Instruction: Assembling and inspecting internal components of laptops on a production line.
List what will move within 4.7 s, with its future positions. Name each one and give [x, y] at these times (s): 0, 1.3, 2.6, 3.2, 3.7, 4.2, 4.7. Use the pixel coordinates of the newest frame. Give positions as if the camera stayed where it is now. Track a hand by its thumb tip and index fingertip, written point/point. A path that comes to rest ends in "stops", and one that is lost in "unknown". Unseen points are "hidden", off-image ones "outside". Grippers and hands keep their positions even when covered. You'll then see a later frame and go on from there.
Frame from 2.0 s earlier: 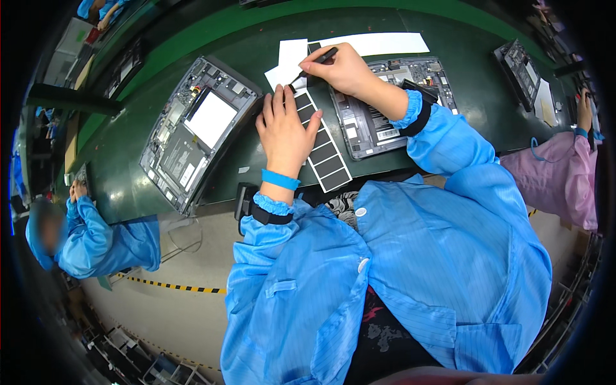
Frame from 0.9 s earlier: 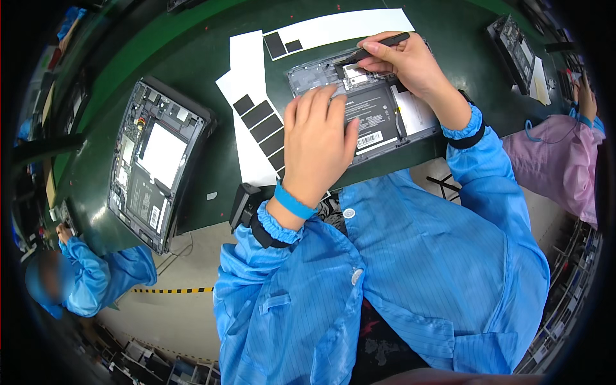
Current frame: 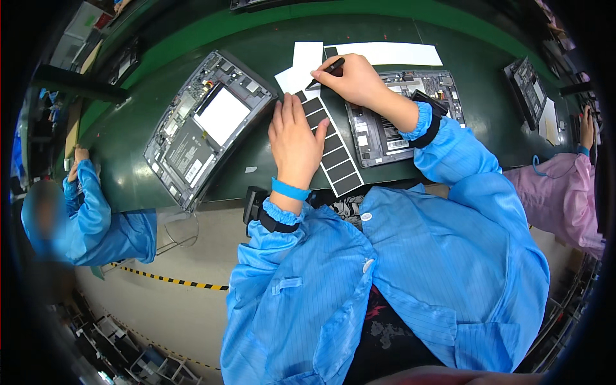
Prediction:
black tweezers: [325, 71] [459, 77] [458, 66] [480, 91] hidden hidden hidden
open laptop chassis: [404, 116] [404, 116] [404, 116] [415, 83] outside outside outside
open laptop chassis: hidden outside outside outside outside [240, 4] [230, 7]
left hand: [322, 119]/[296, 95] [443, 131]/[446, 102] [439, 127]/[443, 92] [372, 140]/[355, 102] [333, 140]/[313, 111] stops
right hand: [312, 74]/[317, 71] [455, 72]/[447, 71] [460, 62]/[450, 58] [473, 93]/[475, 77] outside outside outside

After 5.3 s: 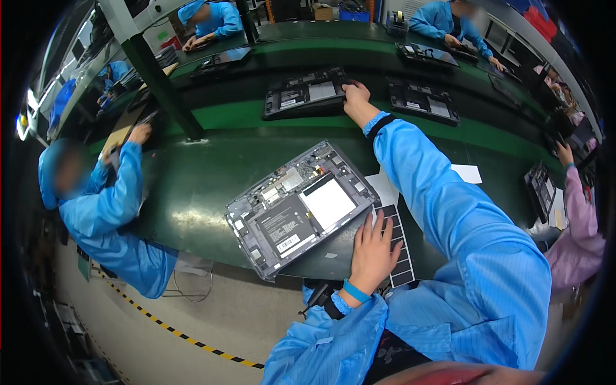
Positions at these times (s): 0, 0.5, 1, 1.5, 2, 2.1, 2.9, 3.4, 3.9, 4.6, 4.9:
black tweezers: hidden hidden [494, 228] [441, 160] [433, 164] [433, 163] [479, 171] [474, 183] stops
open laptop chassis: [306, 94] [432, 113] [448, 223] [451, 230] stops
small black tape piece: [420, 174] [420, 174] [420, 174] hidden hidden hidden [458, 180] [458, 194] stops
right hand: [341, 84]/[345, 80] [489, 117]/[488, 107] [488, 230]/[489, 225] [440, 155]/[436, 164] [433, 160]/[431, 162] [431, 162]/[430, 164] [480, 168]/[476, 164] [477, 178]/[470, 175] [478, 181]/[470, 176] [476, 182]/[471, 180] [475, 183]/[471, 182]

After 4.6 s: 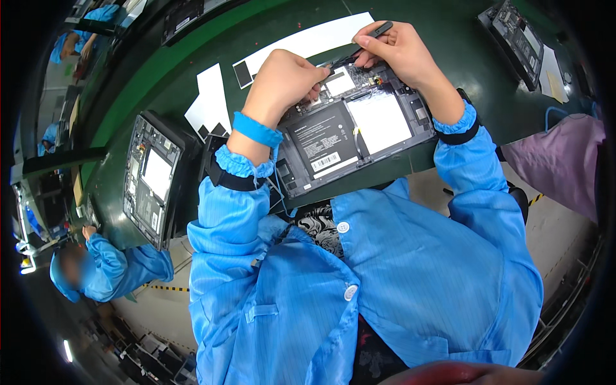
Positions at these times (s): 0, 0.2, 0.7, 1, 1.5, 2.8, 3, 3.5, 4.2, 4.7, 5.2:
black tweezers: [363, 42] [358, 45] [360, 46] [360, 46] [368, 38] [349, 55] [355, 55] [356, 50] [349, 53] stops
left hand: [327, 72]/[317, 81] [324, 71]/[313, 85] [330, 73]/[314, 84] [330, 73]/[307, 89] [309, 68]/[302, 90] [316, 73]/[309, 79] stops

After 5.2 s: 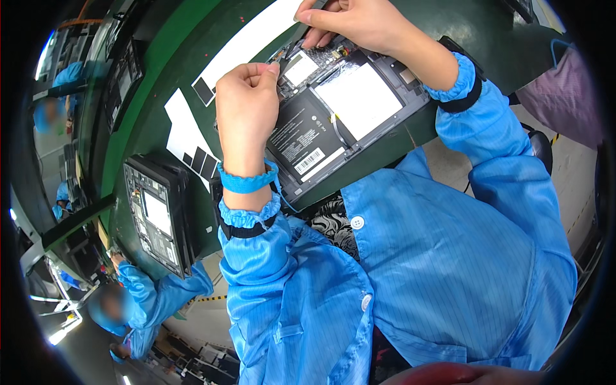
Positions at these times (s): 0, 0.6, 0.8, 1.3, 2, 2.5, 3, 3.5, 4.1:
black tweezers: [301, 29] [314, 20] [318, 21] [314, 20] [291, 3] [196, 120] [197, 122] [287, 30] [295, 53]
black tape strip: hidden hidden hidden hidden hidden hidden [195, 150] [252, 79] [262, 97]
left hand: [273, 66]/[269, 75] [272, 68]/[269, 74] [275, 68]/[272, 76] [289, 64]/[268, 79] [241, 182]/[218, 171] [251, 158]/[206, 146] [252, 159]/[207, 145] [245, 169]/[229, 153] [296, 163]/[282, 140]
right hand: [302, 20]/[302, 24] [305, 19]/[306, 20] [310, 20]/[306, 18] [306, 14]/[305, 14] outside [188, 127]/[195, 115] [190, 127]/[195, 119] [277, 27]/[278, 26] [285, 54]/[285, 50]

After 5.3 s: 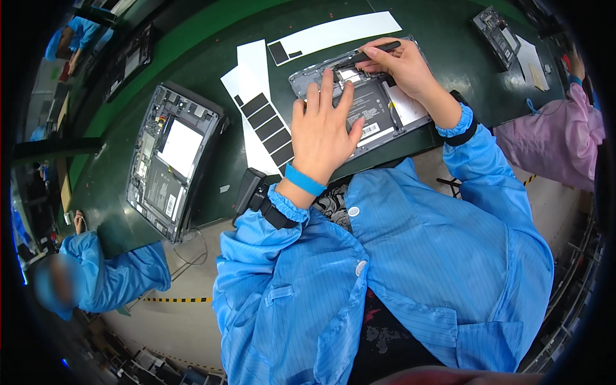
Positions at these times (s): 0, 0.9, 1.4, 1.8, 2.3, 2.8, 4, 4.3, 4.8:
black tweezers: [371, 53] [254, 71] [287, 50] [424, 38] [422, 45] [419, 44] [439, 75] [433, 43] hidden
open laptop chassis: [364, 104] [364, 104] [364, 104] [364, 104] [364, 104] [364, 104] [372, 94] [342, 63] [162, 23]
black tape strip: [239, 100] [236, 101] [250, 85] [406, 46] [407, 55] [402, 55] hidden hidden hidden
left hand: [358, 118]/[351, 84] [277, 119]/[253, 102] [279, 120]/[255, 102] [392, 114]/[385, 88] [416, 118]/[416, 95] [414, 111]/[414, 98] [352, 154]/[334, 125] [326, 143]/[302, 98] [305, 162]/[286, 135]
right hand: [369, 49]/[361, 47] [248, 73]/[252, 70] [282, 48]/[278, 45] [418, 34]/[411, 32] [421, 41]/[414, 39] [417, 40]/[411, 38] [432, 77]/[430, 60] [432, 42]/[428, 30] outside

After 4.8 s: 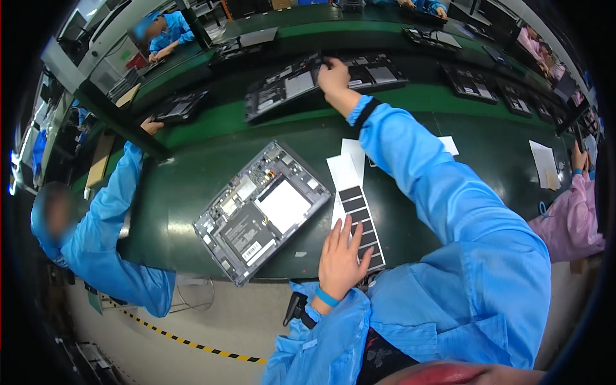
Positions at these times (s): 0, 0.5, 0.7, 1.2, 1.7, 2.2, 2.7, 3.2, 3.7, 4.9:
black tweezers: hidden hidden hidden hidden hidden [488, 191] [409, 142] [402, 145] [460, 155] [457, 165]
open laptop chassis: [284, 87] [262, 98] stops
open laptop chassis: [371, 72] [371, 72] [371, 72] [347, 75] [418, 106] [430, 204] stops
left hand: [369, 249]/[360, 224] [354, 251]/[351, 231] [353, 248]/[350, 230] [352, 250]/[346, 233] [352, 251]/[344, 230] [356, 230]/[356, 215] [385, 164]/[370, 148] [388, 170]/[369, 144] [385, 161]/[376, 151] [432, 169]/[424, 173]
right hand: [320, 65]/[325, 60] [390, 34]/[394, 39] [399, 58]/[407, 62] [365, 65]/[368, 71] [454, 103]/[448, 103] [483, 185]/[486, 189] [403, 135]/[401, 146] [394, 143]/[397, 147] [455, 149]/[449, 148] [452, 160]/[448, 160]

